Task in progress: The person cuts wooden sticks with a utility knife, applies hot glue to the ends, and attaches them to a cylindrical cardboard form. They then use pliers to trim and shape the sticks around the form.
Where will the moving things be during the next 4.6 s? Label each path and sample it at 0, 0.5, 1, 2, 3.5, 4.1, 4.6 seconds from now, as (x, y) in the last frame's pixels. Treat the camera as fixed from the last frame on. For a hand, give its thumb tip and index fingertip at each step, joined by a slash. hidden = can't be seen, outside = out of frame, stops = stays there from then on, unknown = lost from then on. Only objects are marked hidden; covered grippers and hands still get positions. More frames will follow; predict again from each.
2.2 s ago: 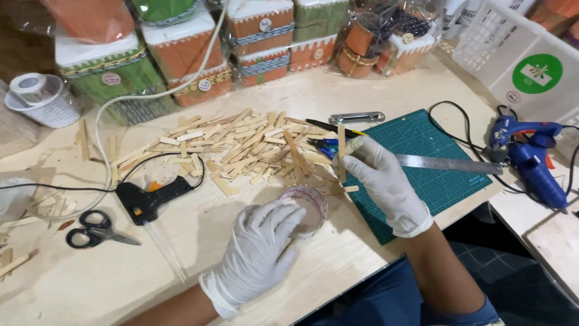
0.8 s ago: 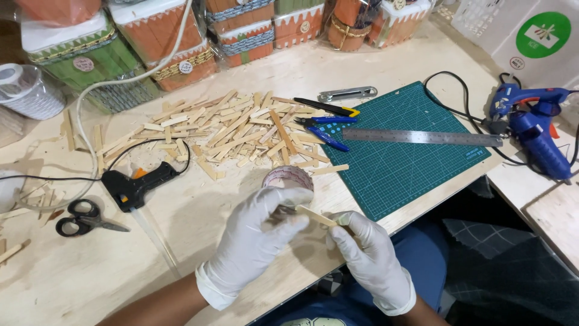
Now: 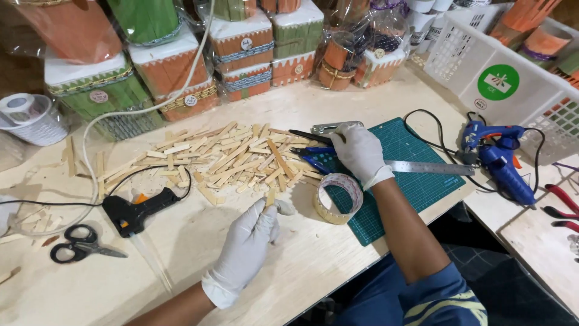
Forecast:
flat wooden craft stick: (270, 205) (292, 178) (290, 183) (241, 139) (257, 146) (261, 158) (264, 158)
black and yellow utility knife: (318, 138) (318, 140) (331, 131) (295, 120) (301, 157) (295, 153) (295, 156)
left hand: (271, 208)/(288, 213) (295, 184)/(307, 184) (304, 188)/(306, 184) (246, 155)/(254, 156) (256, 153)/(270, 153) (263, 161)/(271, 158) (265, 155)/(268, 165)
right hand: (329, 133)/(340, 142) (328, 144)/(335, 138) (341, 135)/(338, 129) (297, 137)/(282, 123) (296, 159)/(297, 155) stops

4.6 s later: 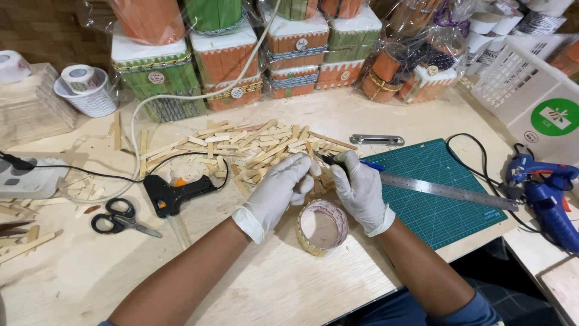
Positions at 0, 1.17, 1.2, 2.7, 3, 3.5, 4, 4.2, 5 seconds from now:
flat wooden craft stick: (309, 163) (315, 208) (314, 208) (308, 187) (309, 205) (331, 196) (330, 189) (325, 190) (343, 206)
black and yellow utility knife: (337, 165) (340, 173) (340, 173) (336, 171) (339, 175) (367, 156) (363, 173) (353, 181) (388, 150)
left hand: (311, 159)/(313, 171) (315, 186)/(314, 200) (314, 187)/(314, 200) (311, 172)/(325, 175) (317, 182)/(327, 187) (329, 199)/(342, 214) (327, 188)/(340, 204) (323, 185)/(333, 202) (341, 209)/(348, 231)
right hand: (334, 168)/(337, 164) (336, 182)/(348, 170) (335, 182)/(348, 170) (333, 176)/(335, 177) (333, 181)/(338, 177) (367, 157)/(371, 163) (368, 177)/(363, 183) (351, 191)/(347, 186) (388, 151)/(387, 153)

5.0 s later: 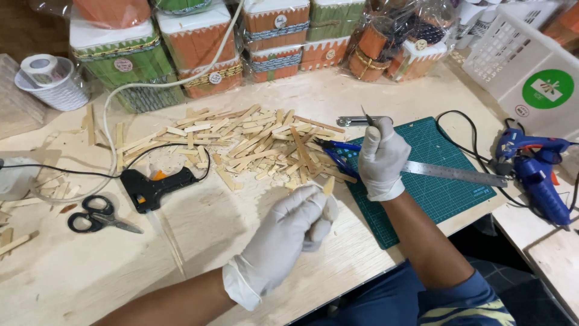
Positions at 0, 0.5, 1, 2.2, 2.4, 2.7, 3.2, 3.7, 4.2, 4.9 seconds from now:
flat wooden craft stick: (326, 194) (305, 178) (303, 183) (319, 190) (317, 182) (308, 173) (289, 140) (262, 147) (289, 151) (291, 169)
black and yellow utility knife: (374, 131) (337, 160) (331, 166) (368, 122) (359, 130) (348, 150) (341, 145) (319, 165) (323, 149) (316, 158)
left hand: (323, 196)/(331, 219) (305, 170)/(317, 183) (306, 165)/(315, 180) (319, 191)/(327, 210) (315, 187)/(320, 203) (306, 177)/(306, 174) (276, 149)/(261, 124) (272, 138)/(275, 132) (285, 153)/(297, 162) (294, 159)/(300, 169)
right hand: (373, 133)/(374, 135) (337, 167)/(335, 171) (327, 178)/(333, 168) (369, 124)/(367, 136) (372, 130)/(340, 144) (313, 158)/(317, 158) (310, 149)/(315, 149) (282, 169)/(288, 169) (323, 151)/(317, 155) (319, 164)/(319, 164)

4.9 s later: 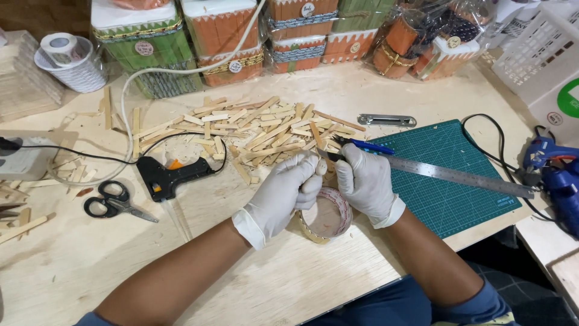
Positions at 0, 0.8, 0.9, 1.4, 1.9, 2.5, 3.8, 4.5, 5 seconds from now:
flat wooden craft stick: (314, 168) (334, 180) (334, 175) (316, 163) (314, 171) (324, 188) (332, 181) (345, 188) (323, 168)
black and yellow utility knife: (339, 158) (398, 117) (385, 120) (348, 161) (343, 163) (350, 167) (356, 173) (395, 139) (358, 169)
left hand: (317, 157)/(323, 168) (328, 180)/(335, 208) (327, 176)/(336, 200) (319, 157)/(328, 167) (323, 163)/(330, 173) (331, 176)/(336, 185) (336, 180)/(347, 195) (338, 185)/(340, 214) (323, 164)/(331, 175)
right hand: (342, 163)/(341, 164) (399, 120)/(396, 121) (387, 122)/(385, 127) (347, 167)/(348, 158) (343, 171)/(346, 163) (352, 175)/(354, 162) (360, 184)/(356, 174) (398, 142)/(391, 147) (360, 179)/(359, 170)

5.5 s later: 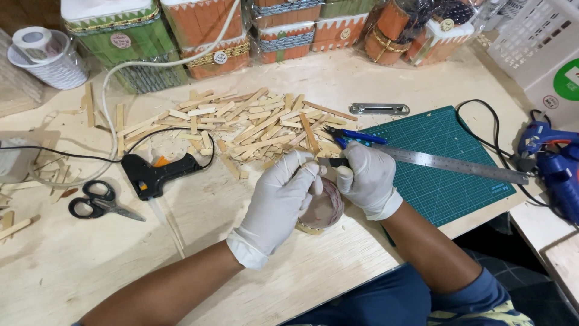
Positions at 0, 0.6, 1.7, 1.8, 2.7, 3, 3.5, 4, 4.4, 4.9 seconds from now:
flat wooden craft stick: (311, 172) (316, 174) (310, 161) (309, 163) (317, 176) (327, 182) (301, 170) (293, 159) (277, 145) (276, 146)
black and yellow utility knife: (341, 162) (342, 161) (349, 154) (344, 161) (342, 165) (399, 118) (373, 125) (370, 123) (377, 106) (374, 116)
left hand: (314, 162)/(324, 173) (319, 166)/(328, 177) (307, 157)/(317, 167) (307, 155)/(315, 167) (318, 168)/(326, 183) (323, 178)/(332, 196) (304, 159)/(319, 154) (297, 143)/(306, 138) (274, 130)/(272, 124) (272, 136)/(271, 131)
right hand: (342, 174)/(345, 162) (342, 174)/(346, 159) (350, 158)/(349, 158) (346, 168)/(345, 164) (345, 174)/(345, 163) (400, 124)/(394, 127) (378, 126)/(373, 134) (367, 128)/(373, 122) (378, 109)/(362, 102) (375, 123)/(365, 119)

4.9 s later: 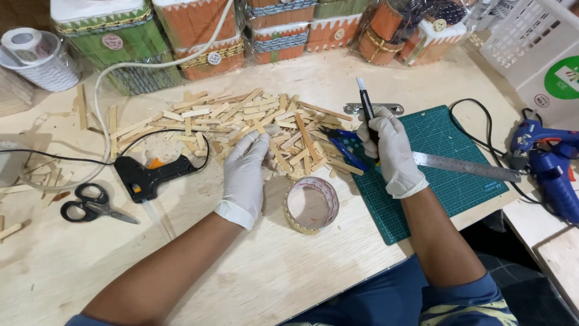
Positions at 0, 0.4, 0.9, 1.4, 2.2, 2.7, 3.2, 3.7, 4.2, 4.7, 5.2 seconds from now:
flat wooden craft stick: (272, 147) (274, 148) (277, 146) (289, 152) (293, 135) (298, 136) (328, 176) (379, 216) (374, 233) (343, 232) (335, 237)
cardboard ring form with sticks attached: (310, 206) (310, 206) (310, 206) (310, 206) (310, 206) (310, 206) (310, 206) (322, 217) (314, 205) (325, 225) (322, 223)
black and yellow utility knife: (369, 116) (370, 122) (394, 112) (388, 126) (406, 140) stops
left hand: (268, 137)/(266, 131) (267, 138)/(266, 133) (273, 139)/(270, 133) (280, 146)/(272, 139) (278, 142)/(270, 139) (282, 141)/(276, 134) (320, 179)/(322, 166) (331, 231)/(332, 217) (323, 241)/(313, 233) (335, 254)/(338, 223) (330, 250)/(337, 235)
right hand: (370, 123)/(361, 119) (369, 136)/(359, 117) (393, 117)/(393, 107) (390, 130)/(398, 124) (344, 166)/(353, 135) (351, 152)/(359, 128) (358, 184)/(359, 177) (402, 236)/(402, 249) (393, 251)/(394, 250) (372, 251)/(376, 245) (362, 252)/(365, 249)

